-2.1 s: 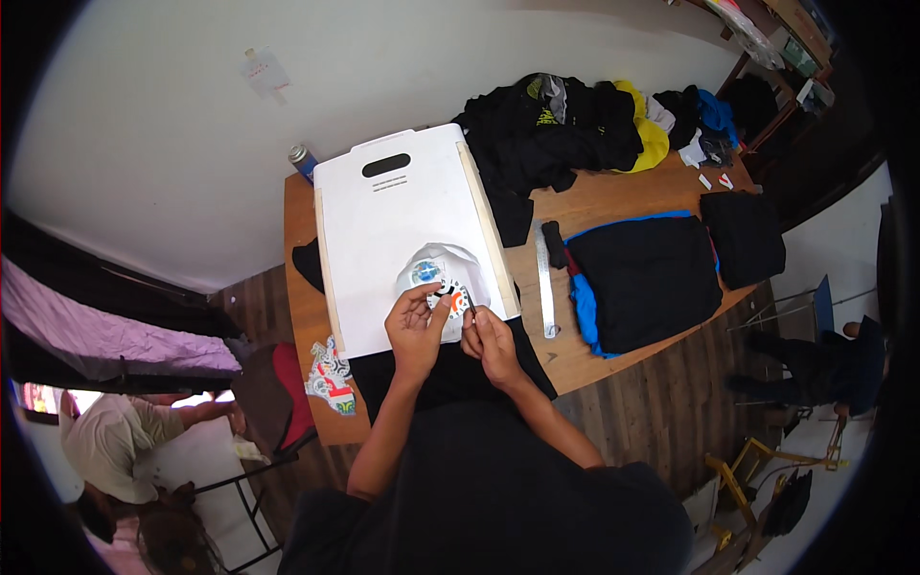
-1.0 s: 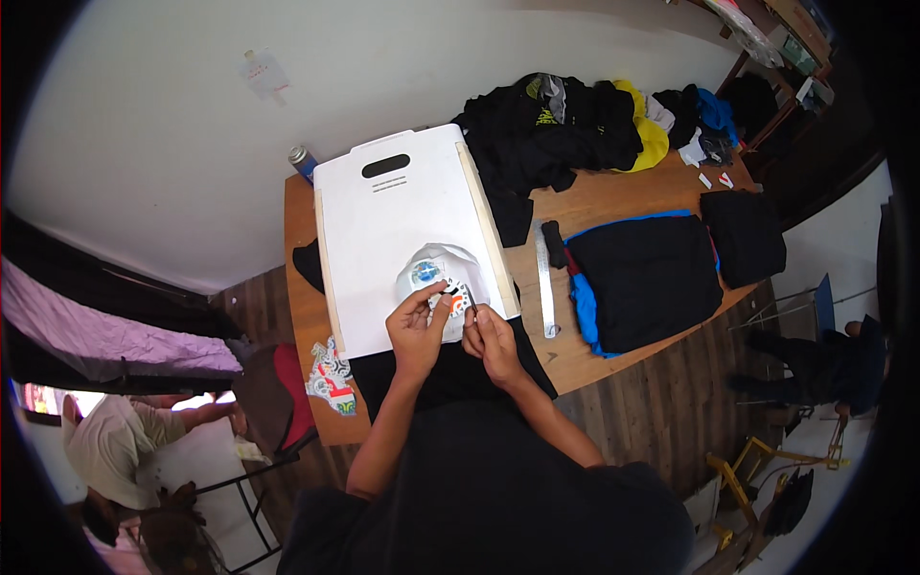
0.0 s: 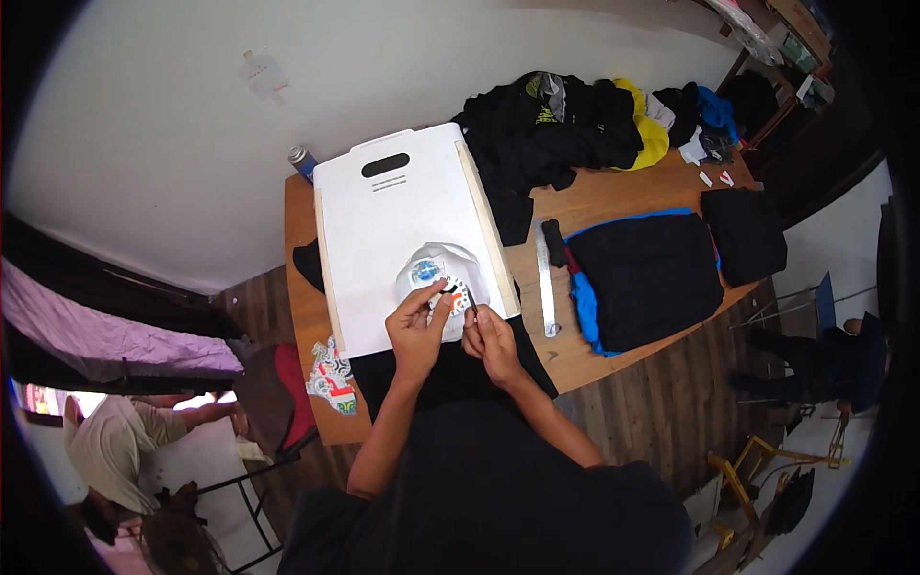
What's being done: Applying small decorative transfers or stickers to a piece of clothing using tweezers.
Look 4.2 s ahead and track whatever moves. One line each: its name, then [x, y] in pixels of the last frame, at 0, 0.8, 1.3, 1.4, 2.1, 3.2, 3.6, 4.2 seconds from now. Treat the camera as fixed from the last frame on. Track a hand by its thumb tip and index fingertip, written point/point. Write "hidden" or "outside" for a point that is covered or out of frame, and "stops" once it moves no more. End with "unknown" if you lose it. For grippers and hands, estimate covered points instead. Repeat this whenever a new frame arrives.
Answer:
left hand: [441, 298]/[436, 279] [441, 298]/[436, 279] [442, 297]/[437, 278] [441, 295]/[436, 279] [437, 296]/[432, 282] [439, 296]/[432, 281] [440, 294]/[424, 271] [442, 296]/[418, 267]

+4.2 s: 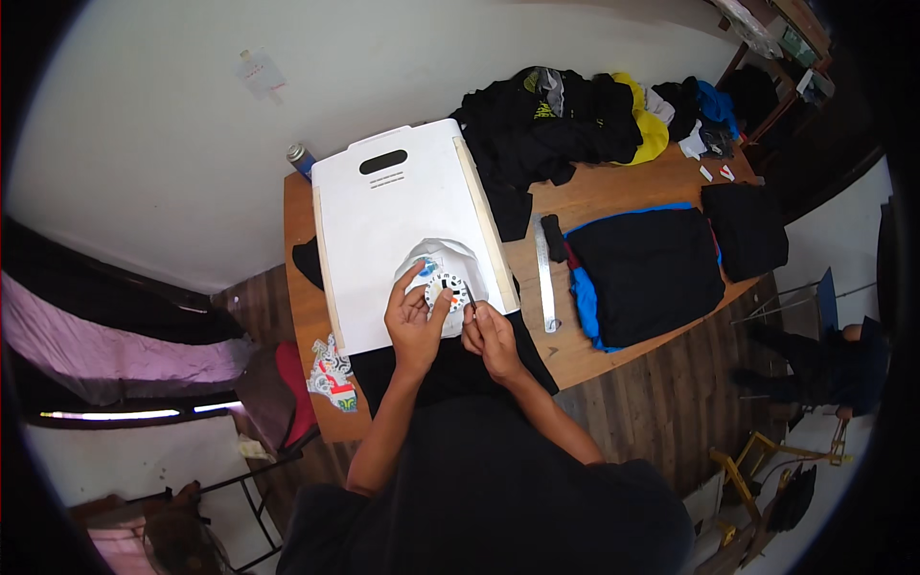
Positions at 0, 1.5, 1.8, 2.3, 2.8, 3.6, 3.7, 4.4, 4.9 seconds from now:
white round patterned patch: [446, 292] [448, 292] [443, 295] [401, 353] [338, 395] [368, 370] [372, 366] hidden hidden
red-handled snips: hidden [474, 300] [479, 298] [508, 263] [436, 350] [531, 251] [537, 248] [505, 417] [511, 413]
white bag with rolled rim: [438, 279] [438, 279] [438, 279] [457, 272] [369, 364] [448, 266] [449, 262] [404, 285] [404, 285]
left hand: [442, 292]/[418, 263] [442, 291]/[429, 268] [437, 296]/[424, 274] [395, 352]/[381, 339] [330, 393]/[319, 386] [364, 366]/[354, 355] [373, 367]/[363, 355] [375, 343]/[363, 333] [361, 370]/[359, 353]

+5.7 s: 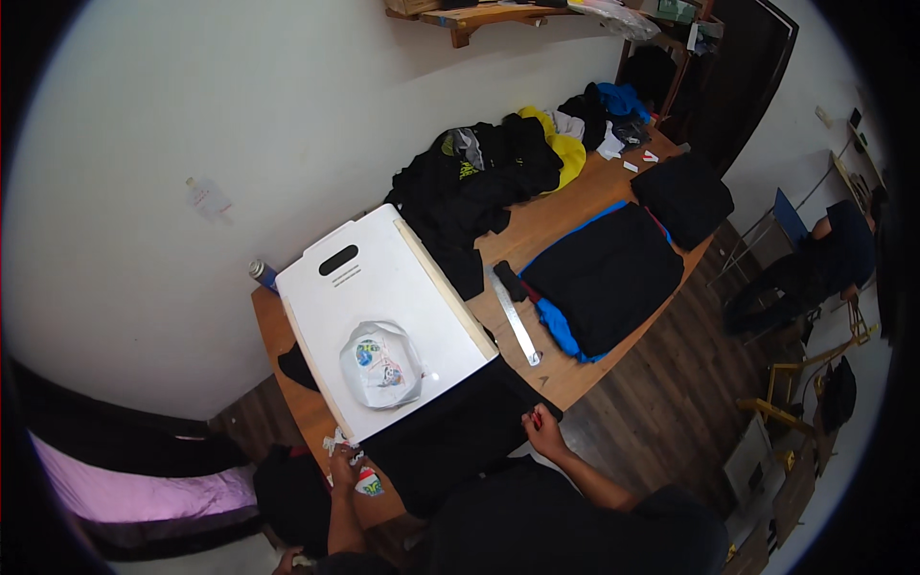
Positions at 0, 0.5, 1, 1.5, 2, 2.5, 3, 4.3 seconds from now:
red-handled snips: [536, 418] [534, 405] [552, 400] [521, 422] [522, 441] [487, 435] [495, 437] [499, 440]
left hand: [359, 458]/[353, 448] [367, 455]/[364, 451] [387, 452]/[383, 443] [401, 459]/[401, 449] [409, 465]/[412, 456] [409, 458]/[400, 446] [412, 449]/[397, 436] [419, 448]/[408, 439]
right hand: [517, 416]/[527, 421] [514, 404]/[525, 408] [534, 403]/[545, 406] [501, 423]/[511, 427] [505, 443]/[514, 448] [469, 439]/[479, 440] [477, 441]/[489, 442] [483, 446]/[497, 447]

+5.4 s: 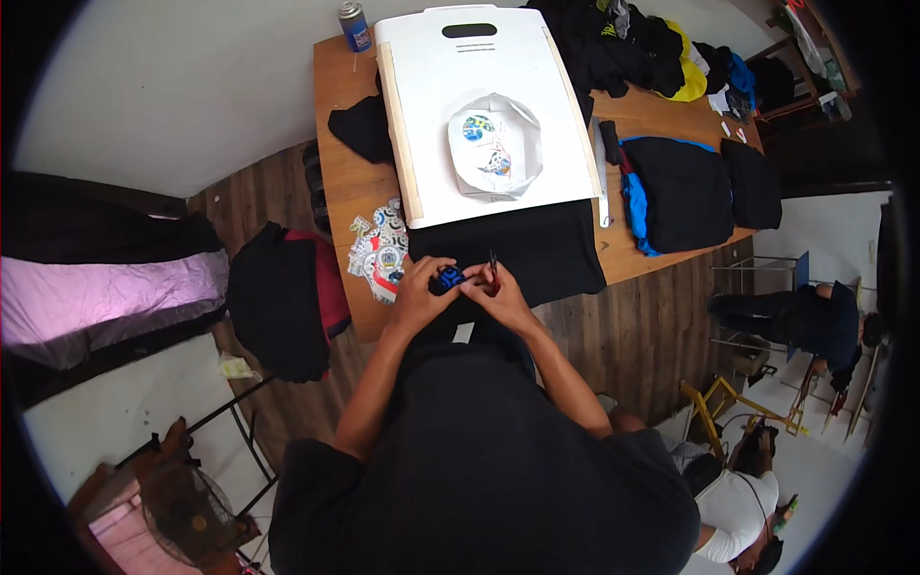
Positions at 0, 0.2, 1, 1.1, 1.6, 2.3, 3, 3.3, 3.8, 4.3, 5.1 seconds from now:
red-handled snips: [494, 270] [516, 269] [573, 268] [575, 267] [595, 271] [605, 276] [619, 283] [620, 289] [629, 292] [630, 294] [622, 283]
blue and black round patch: [450, 277] [481, 270] [546, 274] [547, 275] [571, 275] [582, 277] [596, 281] [597, 288] [607, 287] [609, 288] [598, 277]
left hand: [455, 282]/[445, 260] [461, 282]/[453, 256] [453, 323]/[449, 302] [470, 363]/[477, 346] [467, 358]/[479, 343] [515, 282]/[523, 258] [538, 270]/[539, 246] [546, 300]/[553, 284] [548, 286]/[553, 263] [531, 246]/[529, 216] [549, 328]/[550, 320]
right hand: [460, 282]/[483, 278] [484, 273]/[503, 275] [544, 278]/[561, 279] [546, 277]/[562, 276] [567, 278]/[584, 277] [578, 279]/[594, 282] [592, 284]/[606, 288] [593, 291]/[605, 294] [602, 291]/[615, 296] [603, 292]/[616, 297] [594, 280]/[608, 286]

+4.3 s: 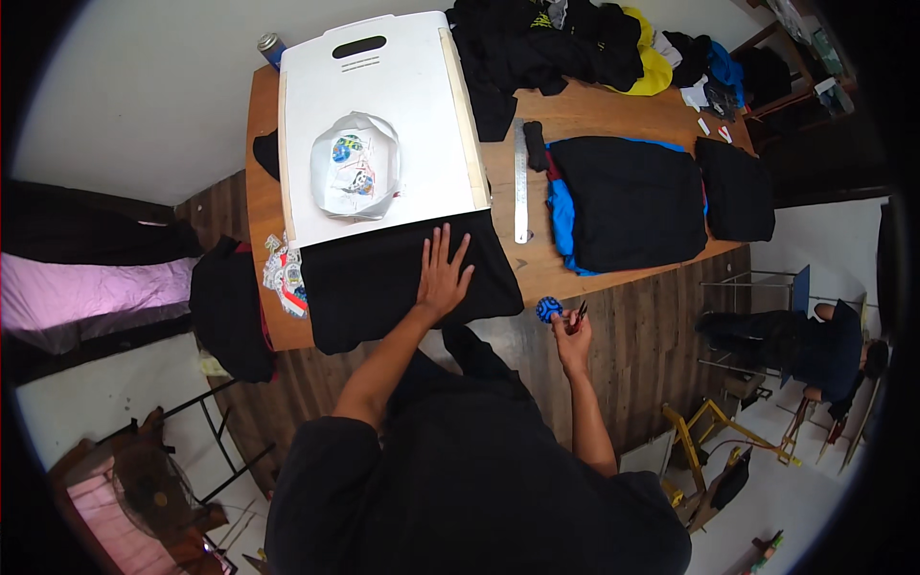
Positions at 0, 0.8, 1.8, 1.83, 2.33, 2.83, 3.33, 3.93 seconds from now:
red-handled snips: [579, 315] [569, 303] [446, 219] [441, 220] [420, 220] [423, 202] [408, 208] [406, 212]
blue and black round patch: [549, 309] [534, 296] [390, 224] [389, 222] [379, 205] stops
left hand: [467, 262]/[464, 230] [492, 347]/[496, 339] [381, 223]/[383, 223] [380, 221]/[382, 221] [369, 205]/[367, 210] [373, 205]/[372, 205] [366, 201]/[364, 205] [368, 204]/[365, 207]
right hand: [549, 312]/[564, 318] [536, 299]/[552, 307] [438, 224]/[430, 233] [437, 225]/[426, 233] [420, 225]/[405, 238] [393, 204]/[397, 207] [411, 210]/[395, 229] [410, 215]/[397, 238]

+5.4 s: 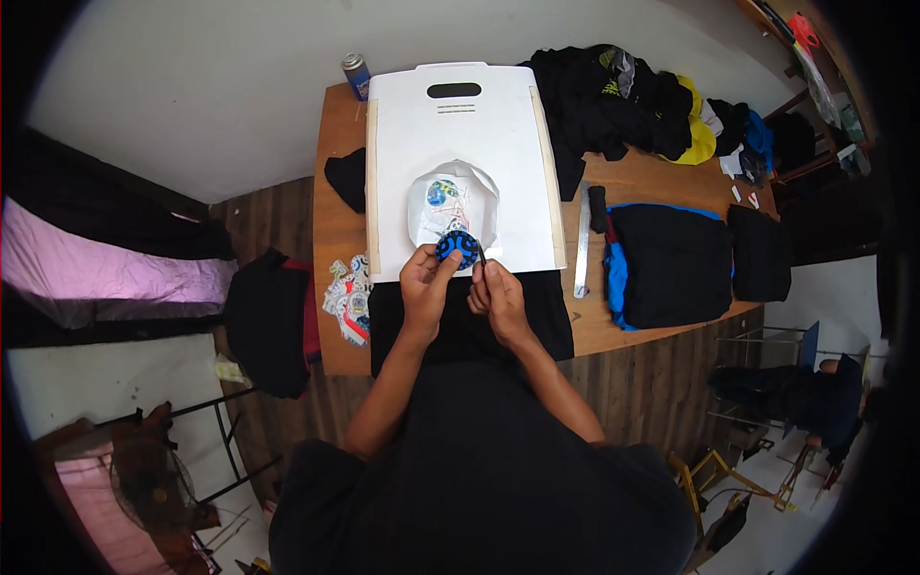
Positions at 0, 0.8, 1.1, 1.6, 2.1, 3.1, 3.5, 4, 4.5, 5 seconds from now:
right hand: [486, 260]/[469, 279] [487, 260]/[471, 279] [486, 258]/[472, 270] [476, 252]/[476, 255] [489, 261]/[469, 277] [488, 267]/[473, 286] unknown

